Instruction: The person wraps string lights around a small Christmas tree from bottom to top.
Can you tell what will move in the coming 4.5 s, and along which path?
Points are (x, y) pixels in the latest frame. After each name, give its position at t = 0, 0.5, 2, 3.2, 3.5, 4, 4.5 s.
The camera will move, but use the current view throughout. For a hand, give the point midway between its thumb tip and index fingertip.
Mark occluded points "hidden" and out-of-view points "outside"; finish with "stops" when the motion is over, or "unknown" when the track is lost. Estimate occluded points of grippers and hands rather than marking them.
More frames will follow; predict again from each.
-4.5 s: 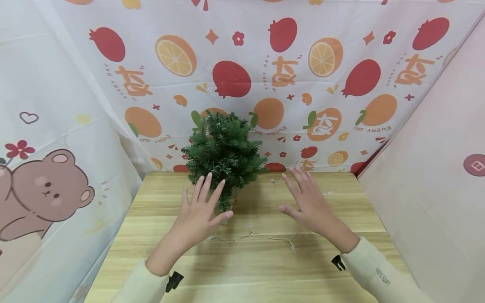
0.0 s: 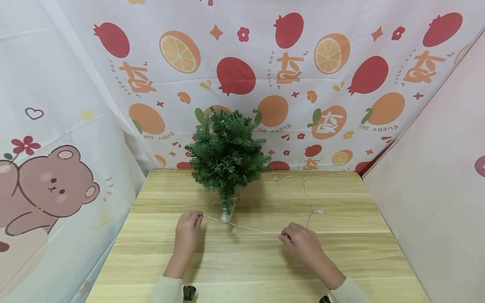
white star string lights: (265, 231) (266, 228) (273, 194) (273, 190) (274, 189) (276, 188) (276, 182)
left hand: (188, 218) (181, 207) (190, 195) (214, 197) (216, 197) (217, 198) (238, 193)
right hand: (269, 240) (268, 237) (292, 200) (302, 178) (301, 176) (305, 171) (306, 165)

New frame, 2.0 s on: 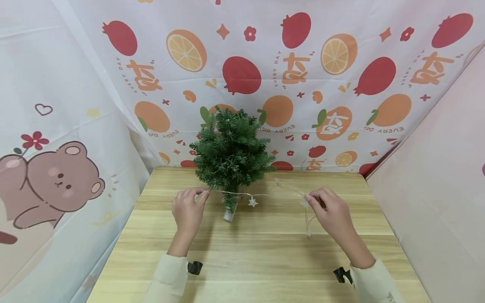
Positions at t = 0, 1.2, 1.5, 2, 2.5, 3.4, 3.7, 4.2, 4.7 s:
white star string lights: (277, 194) (277, 190) (277, 189) (279, 187) (280, 182) (306, 162) (307, 164) (309, 159) (315, 165)
left hand: (194, 193) (218, 195) (220, 196) (221, 196) (242, 192) (295, 161) (293, 161) (287, 152) (288, 151)
right hand: (296, 200) (306, 178) (305, 176) (309, 171) (310, 165) (306, 163) (303, 163) (310, 171) (320, 180)

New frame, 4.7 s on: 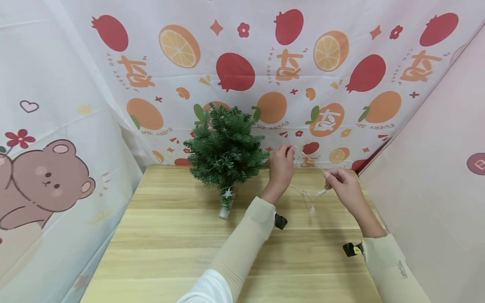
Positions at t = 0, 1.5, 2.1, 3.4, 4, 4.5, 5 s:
white star string lights: (309, 162) (325, 166) (332, 179) (327, 174) (322, 173) (321, 169) (323, 151)
left hand: (283, 147) (277, 144) (280, 151) (279, 134) (276, 141) (281, 144) (309, 144)
right hand: (314, 176) (385, 193) (381, 188) (365, 168) (355, 167) (344, 156) (321, 151)

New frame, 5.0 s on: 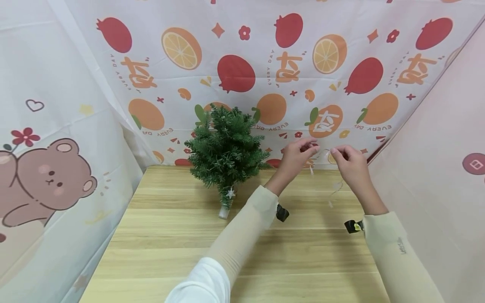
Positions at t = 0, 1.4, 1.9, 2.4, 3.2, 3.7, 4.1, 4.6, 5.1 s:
white star string lights: (322, 151) (302, 130) (294, 116) (288, 108) (260, 93) (237, 91) (220, 89) (203, 103) (188, 122)
left hand: (308, 144) (289, 119) (282, 108) (275, 97) (248, 79) (224, 70) (206, 65) (184, 74) (164, 91)
right hand: (320, 151) (295, 149) (294, 154) (285, 153) (258, 161) (232, 162) (215, 166) (202, 165) (196, 175)

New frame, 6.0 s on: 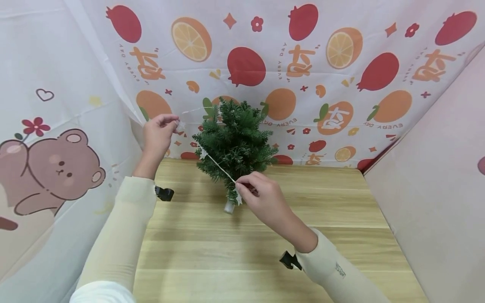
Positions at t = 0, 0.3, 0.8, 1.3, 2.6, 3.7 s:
white star string lights: (199, 145) (198, 145) (205, 137) (204, 156) (232, 156) (239, 148)
left hand: (164, 119) (167, 118) (171, 104) (166, 125) (192, 155) (199, 156)
right hand: (223, 187) (223, 188) (218, 178) (231, 186) (291, 157) (291, 117)

